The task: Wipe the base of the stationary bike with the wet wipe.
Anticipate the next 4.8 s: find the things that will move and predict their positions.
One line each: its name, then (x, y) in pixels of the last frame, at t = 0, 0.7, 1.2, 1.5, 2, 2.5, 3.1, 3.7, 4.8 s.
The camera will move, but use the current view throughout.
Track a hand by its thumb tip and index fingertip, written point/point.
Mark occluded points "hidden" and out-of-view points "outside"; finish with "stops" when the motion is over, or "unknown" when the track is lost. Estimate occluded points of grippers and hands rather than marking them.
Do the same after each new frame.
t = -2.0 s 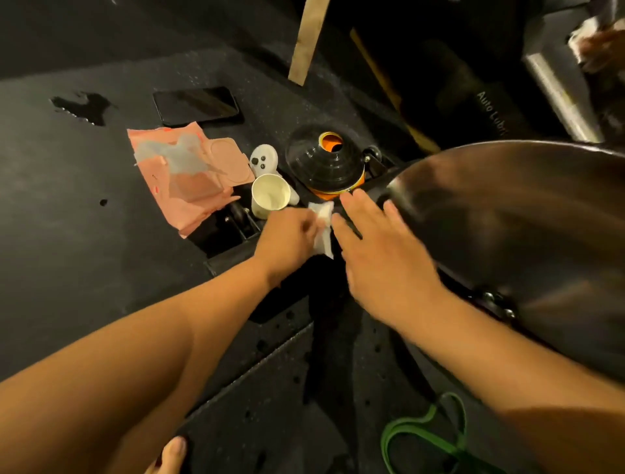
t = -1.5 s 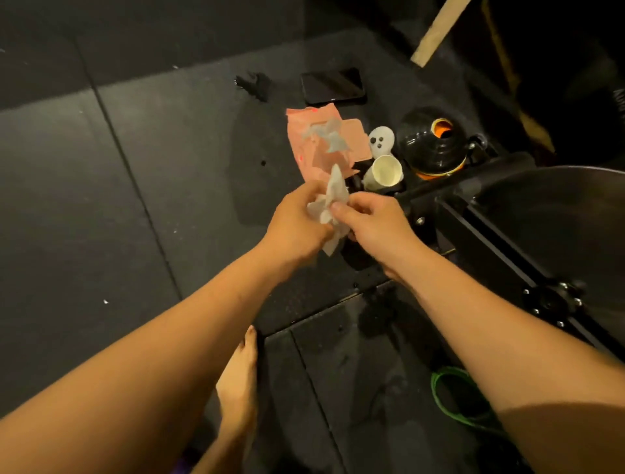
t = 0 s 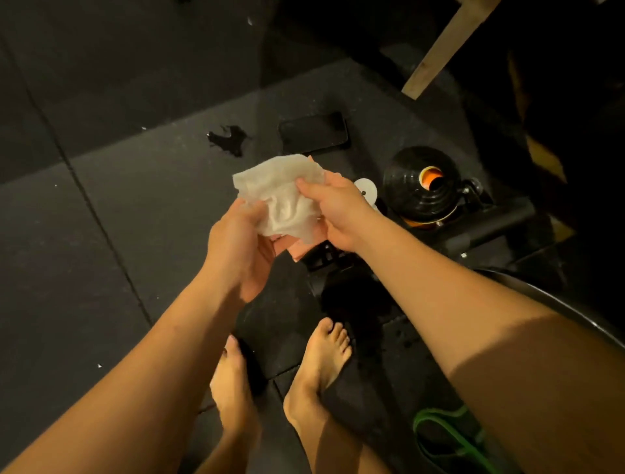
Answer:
white wet wipe: (280, 195) (478, 214) (469, 221) (527, 202) (501, 217) (451, 227) (482, 212) (457, 222) (488, 245)
left hand: (270, 205)/(281, 182) (457, 222)/(461, 219) (448, 249)/(438, 233) (444, 262)/(443, 239) (450, 275)/(441, 235) (437, 274)/(439, 237) (431, 278)/(439, 238) (431, 282)/(439, 238) (435, 277)/(441, 238)
right hand: (296, 184)/(295, 177) (483, 204)/(481, 201) (477, 222)/(470, 209) (516, 222)/(512, 202) (497, 229)/(484, 221) (447, 235)/(446, 232) (487, 206)/(486, 218) (466, 230)/(459, 226) (486, 235)/(463, 234)

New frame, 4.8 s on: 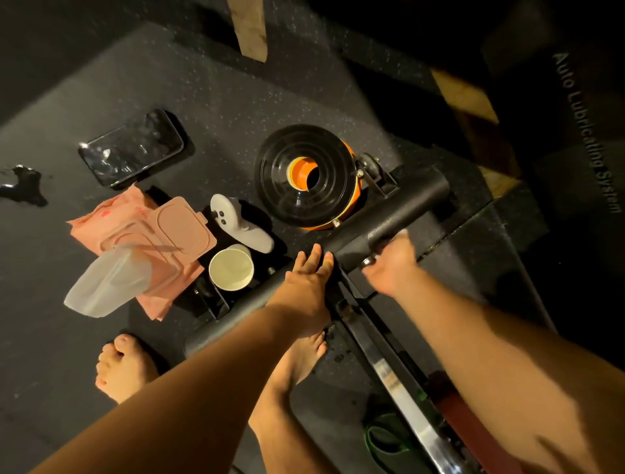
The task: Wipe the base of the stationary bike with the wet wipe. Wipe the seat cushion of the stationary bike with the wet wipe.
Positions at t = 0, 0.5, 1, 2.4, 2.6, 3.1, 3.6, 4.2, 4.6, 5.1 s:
white wet wipe: (400, 236) (360, 280) (441, 190) (326, 255) (262, 271) outside hidden hidden hidden hidden
left hand: (325, 305)/(331, 248) (326, 307)/(330, 248) (327, 306)/(332, 248) (284, 298)/(290, 292) (242, 293)/(260, 298) outside/(12, 370) unknown
right hand: (395, 224)/(371, 225) (358, 283)/(351, 282) (441, 180)/(465, 159) (324, 239)/(310, 239) (271, 261)/(243, 251) outside unknown

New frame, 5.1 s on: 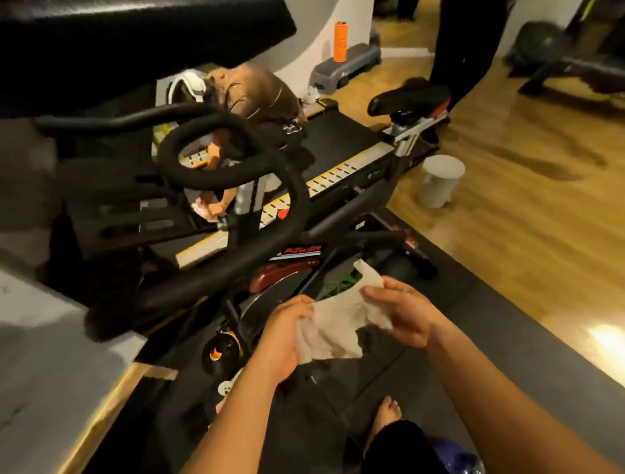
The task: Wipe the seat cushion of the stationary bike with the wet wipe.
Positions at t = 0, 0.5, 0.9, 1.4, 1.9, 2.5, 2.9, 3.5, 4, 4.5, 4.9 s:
white wet wipe: (339, 319) (490, 219) (542, 227) (554, 187) (549, 159) (517, 142) (480, 135) (431, 153) (391, 216) (387, 220) (376, 220)
left hand: (317, 313)/(318, 314) (473, 213)/(475, 219) (530, 208)/(534, 191) (534, 186)/(533, 185) (535, 144)/(539, 143) (493, 140)/(497, 143) (458, 133)/(462, 136) (417, 152)/(418, 154) (380, 213)/(380, 216) (386, 218)/(376, 217) (370, 221)/(367, 224)
right hand: (361, 296)/(359, 289) (506, 178)/(491, 191) (560, 216)/(562, 212) (576, 179)/(578, 167) (565, 145)/(554, 155) (521, 129)/(519, 129) (483, 123)/(478, 130) (430, 145)/(428, 149) (394, 214)/(394, 215) (390, 224)/(388, 225) (373, 220)/(376, 219)

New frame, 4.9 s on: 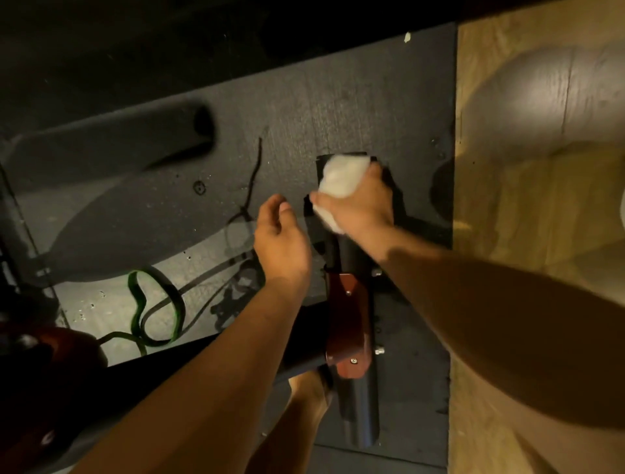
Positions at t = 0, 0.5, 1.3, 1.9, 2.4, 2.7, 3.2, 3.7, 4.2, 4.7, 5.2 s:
white wet wipe: (342, 184) (315, 176) (327, 215) (349, 218) (341, 193) (344, 219) (360, 261) (334, 262) (339, 295) (316, 254) (329, 258)
left hand: (284, 207)/(283, 197) (279, 214)/(282, 211) (286, 222)/(294, 211) (317, 225)/(326, 225) (320, 251)/(313, 233) (310, 268)/(321, 263) (338, 257)/(345, 263) (315, 329)/(315, 318) (337, 358)/(329, 315) (360, 367)/(330, 315) (342, 348)/(328, 311)
right hand: (313, 194)/(359, 171) (315, 207)/(329, 133) (319, 248)/(339, 229) (339, 255)/(332, 233) (330, 195)/(355, 182) (333, 232)/(360, 221) (358, 262)/(369, 259) (337, 264)/(350, 269) (342, 295)/(360, 288) (330, 235)/(331, 227) (316, 284)/(312, 271)

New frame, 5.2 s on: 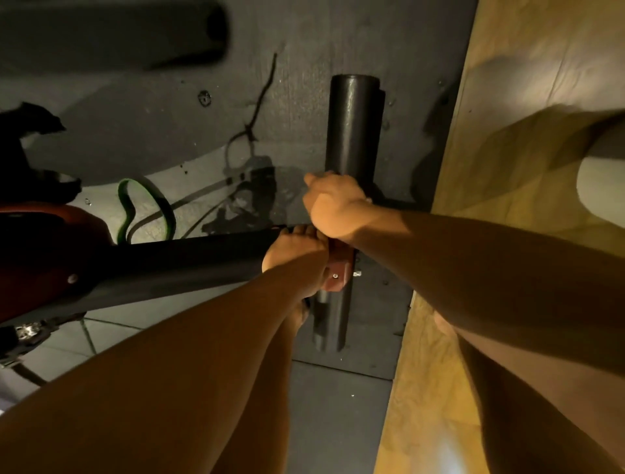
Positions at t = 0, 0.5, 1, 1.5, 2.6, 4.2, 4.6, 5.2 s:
white wet wipe: (330, 178) (342, 182) (365, 225) (363, 238) (332, 300) (334, 308) (341, 304) (351, 274)
left hand: (329, 260)/(320, 229) (347, 262)/(325, 233) (327, 264)/(329, 234) (327, 260)/(330, 225) (320, 301)/(318, 299) (287, 297)/(305, 296) unknown
right hand: (315, 200)/(310, 191) (355, 195)/(353, 186) (359, 244)/(358, 237) (336, 272)/(338, 252) (346, 323)/(327, 301) (349, 302)/(358, 300) (332, 321)/(344, 302) (337, 296)/(355, 273)

